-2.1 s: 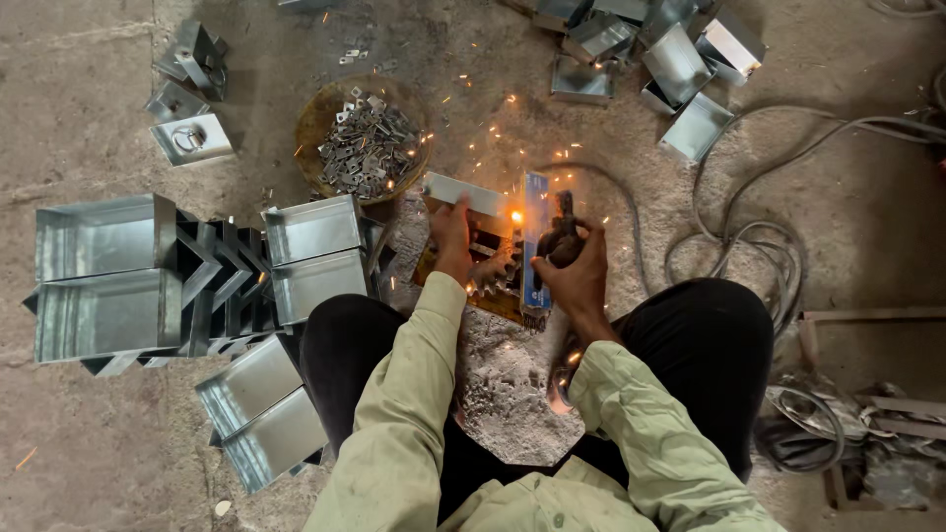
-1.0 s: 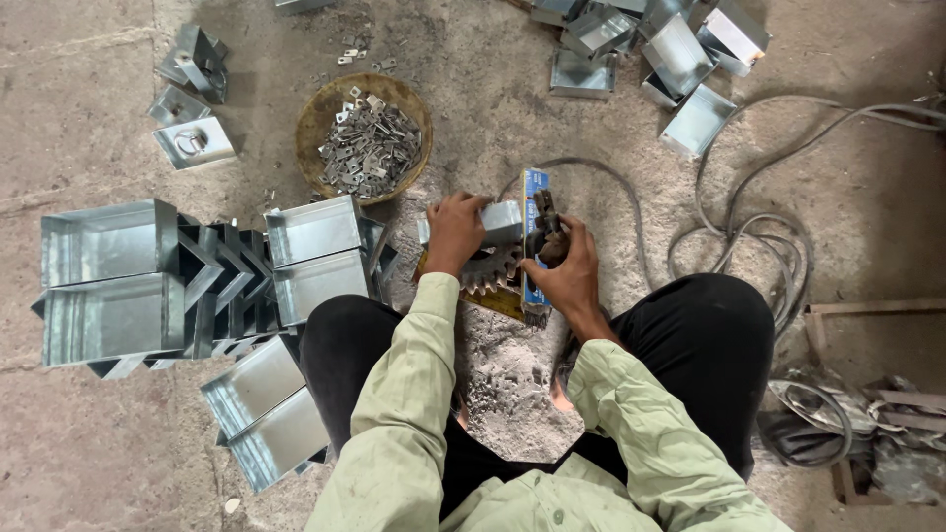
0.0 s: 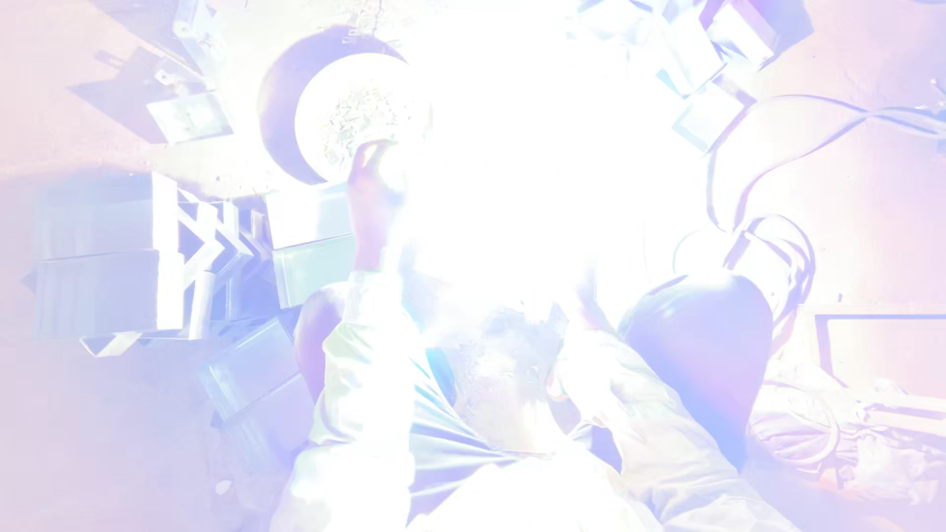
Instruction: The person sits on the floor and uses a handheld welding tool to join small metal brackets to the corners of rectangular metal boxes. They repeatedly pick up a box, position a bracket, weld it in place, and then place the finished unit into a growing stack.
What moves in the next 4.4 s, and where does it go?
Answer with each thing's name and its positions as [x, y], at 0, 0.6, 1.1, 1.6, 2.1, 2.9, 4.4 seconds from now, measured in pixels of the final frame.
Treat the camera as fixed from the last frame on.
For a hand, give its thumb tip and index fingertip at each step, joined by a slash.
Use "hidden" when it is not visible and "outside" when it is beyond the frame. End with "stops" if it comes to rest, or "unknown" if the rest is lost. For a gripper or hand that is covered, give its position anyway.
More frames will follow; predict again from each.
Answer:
welding electrode holder: [545, 230] [542, 235] [555, 221] [568, 221] [561, 220] [545, 227] [566, 220]
rectangular galvanized metal box: [477, 220] [477, 220] [477, 220] [488, 212] [475, 184] [472, 191] [470, 191]
left hand: [404, 165]/[397, 140] [400, 161]/[400, 149] [383, 152]/[378, 136] [498, 225]/[485, 166] [466, 179]/[466, 177] [463, 190]/[476, 196] [462, 184]/[464, 184]
right hand: [524, 252]/[556, 207] [519, 254]/[548, 208] [529, 245]/[565, 205] [541, 242]/[582, 204] [533, 246]/[574, 202] [525, 255]/[557, 211] [540, 243]/[581, 208]

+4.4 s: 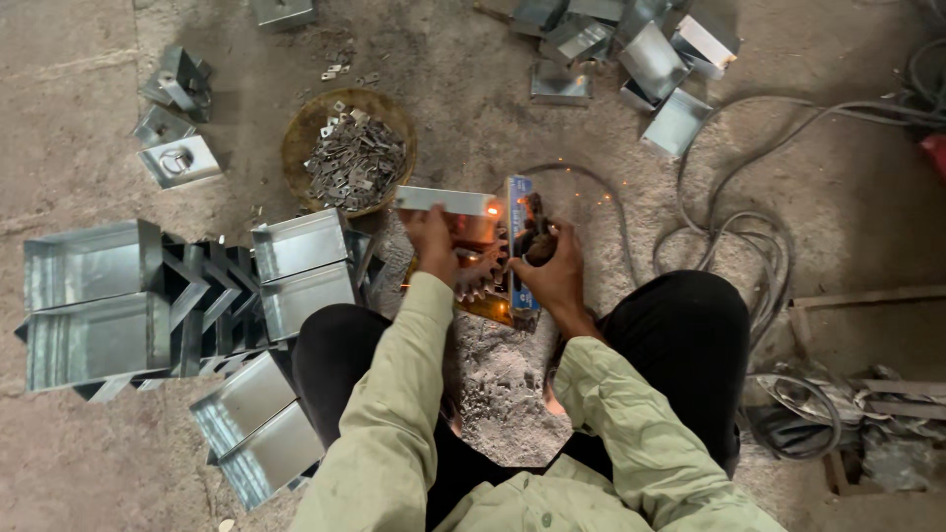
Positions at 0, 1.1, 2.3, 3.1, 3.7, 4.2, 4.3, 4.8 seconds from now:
welding electrode holder: [537, 233] [567, 252] [549, 249] [535, 235] [525, 230] stops
rectangular galvanized metal box: [448, 211] [558, 59] stops
rectangular galvanized metal box: [273, 455] [290, 434] [191, 317] [484, 228] [460, 231] stops
left hand: [439, 205]/[442, 205] [248, 418]/[237, 413] [215, 348]/[156, 343] [478, 244]/[478, 206] [386, 180]/[375, 165] stops
right hand: [514, 258]/[549, 220] [586, 226]/[559, 236] [535, 249]/[549, 239] [507, 263]/[548, 223] [499, 265]/[536, 219] stops

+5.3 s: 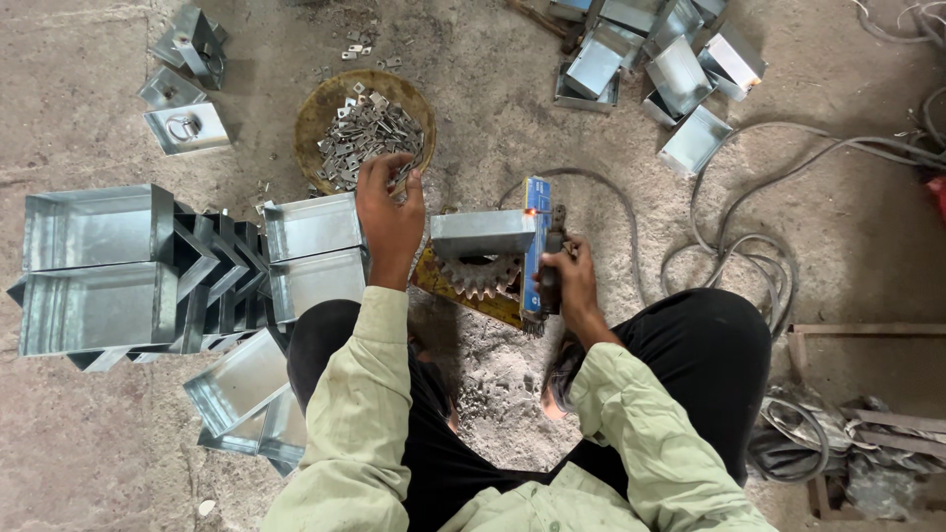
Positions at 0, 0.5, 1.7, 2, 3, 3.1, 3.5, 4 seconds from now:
welding electrode holder: [554, 254] hidden [559, 240] [554, 244] [568, 242] [570, 242] [583, 238] [582, 235]
rectangular galvanized metal box: [482, 233] [482, 233] [482, 233] [482, 233] [482, 233] [482, 233] [497, 232] [483, 173]
left hand: [414, 174]/[408, 161] [407, 176]/[399, 155] [317, 175]/[295, 165] [318, 172]/[297, 160] [318, 173]/[294, 163] [316, 172]/[300, 163] [508, 227]/[491, 181] [495, 188]/[469, 178]
right hand: [546, 258]/[563, 238] [534, 273]/[562, 230] [534, 266]/[574, 228] [531, 271]/[566, 229] [530, 269]/[565, 230] [541, 260]/[581, 227] [554, 257]/[604, 226] [553, 259]/[603, 224]

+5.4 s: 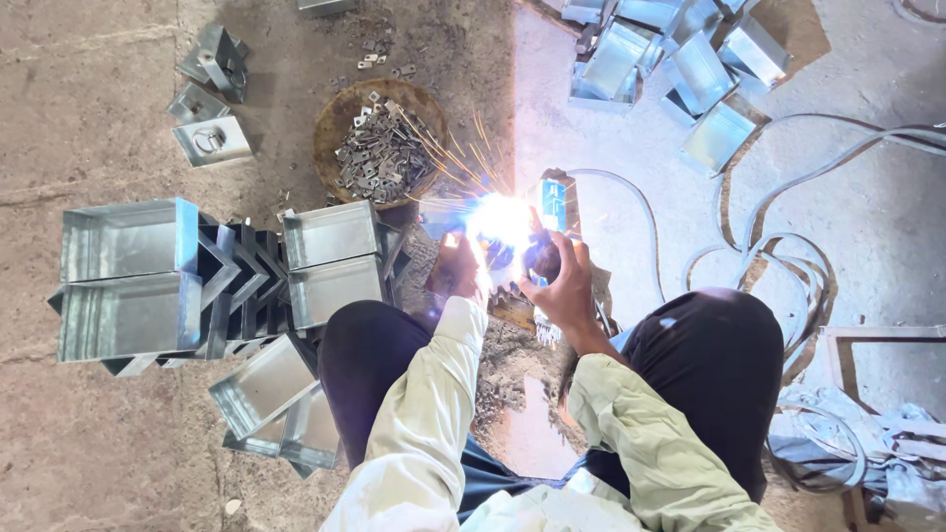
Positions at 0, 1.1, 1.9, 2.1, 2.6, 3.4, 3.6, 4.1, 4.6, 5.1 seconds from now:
welding electrode holder: [542, 254] [557, 243] [567, 244] [565, 243] [567, 243] [562, 239] [562, 244] [570, 240] [579, 235] [580, 240]
rectangular galvanized metal box: [461, 222] [479, 215] [480, 223] [498, 235] [497, 240] [497, 240] [497, 240] [497, 240] [497, 240] [512, 230]
left hand: [466, 222]/[470, 230] [455, 213]/[467, 218] [478, 215]/[484, 204] [499, 227]/[508, 216] [470, 220]/[482, 207] [422, 198]/[431, 191] [421, 198]/[429, 191] [421, 197]/[426, 188] [405, 193]/[406, 179] [520, 256]/[505, 191]
right hand: [520, 277]/[550, 230] [531, 270]/[568, 227] [539, 271]/[582, 230] [539, 268]/[579, 228] [544, 269]/[581, 229] [536, 267]/[573, 225] [536, 267]/[574, 227] [534, 268]/[568, 230] [551, 258]/[595, 221] [552, 261]/[597, 224]

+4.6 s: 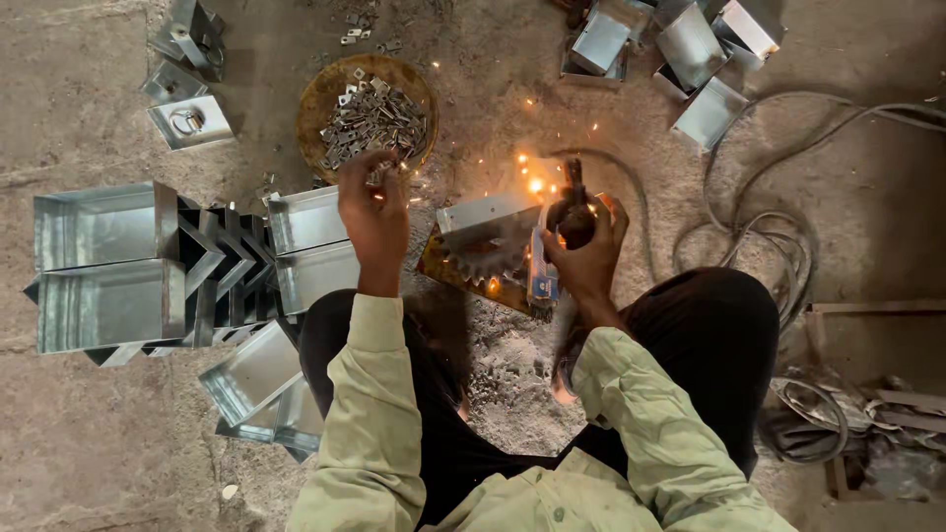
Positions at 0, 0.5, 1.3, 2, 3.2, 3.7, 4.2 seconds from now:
welding electrode holder: [572, 211] [573, 216] [544, 220] [530, 229] stops
rectangular galvanized metal box: [486, 222] [503, 207] [457, 190] stops
left hand: [389, 171]/[389, 156] [512, 234]/[496, 166] [451, 188]/[449, 193] [422, 191]/[426, 193] [393, 199]/[397, 199] stops
right hand: [544, 236]/[588, 196] [545, 239]/[591, 199] [522, 251]/[556, 207] [516, 259]/[542, 213] stops

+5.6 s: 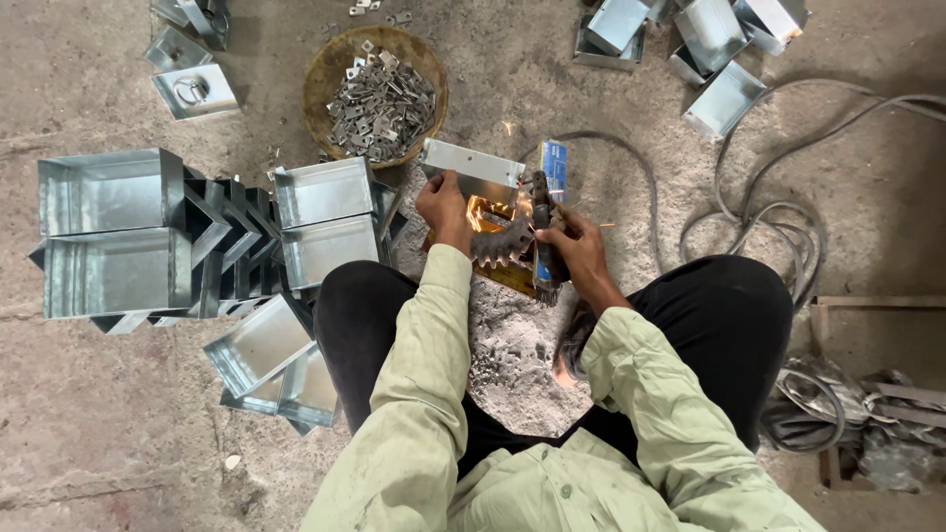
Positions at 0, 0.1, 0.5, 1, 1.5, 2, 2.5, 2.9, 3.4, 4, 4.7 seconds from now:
welding electrode holder: [544, 219] [544, 218] [550, 212] [542, 217] [543, 218] [542, 216] [558, 219] [542, 217] [542, 218] [544, 219] [567, 206]
left hand: [450, 171]/[452, 174] [450, 171]/[452, 174] [450, 172]/[453, 176] [447, 172]/[450, 178] [442, 176]/[445, 183] [441, 174]/[445, 179] [454, 167]/[456, 171] [431, 170]/[441, 179] [426, 175]/[437, 179] [427, 176]/[437, 182] [452, 159]/[461, 167]
right hand: [538, 236]/[552, 202] [534, 239]/[550, 202] [534, 240]/[563, 196] [529, 248]/[553, 199] [530, 251]/[553, 202] [529, 250]/[553, 201] [538, 233]/[568, 193] [526, 247]/[552, 201] [527, 250]/[551, 203] [523, 248]/[556, 203] [561, 222]/[576, 192]

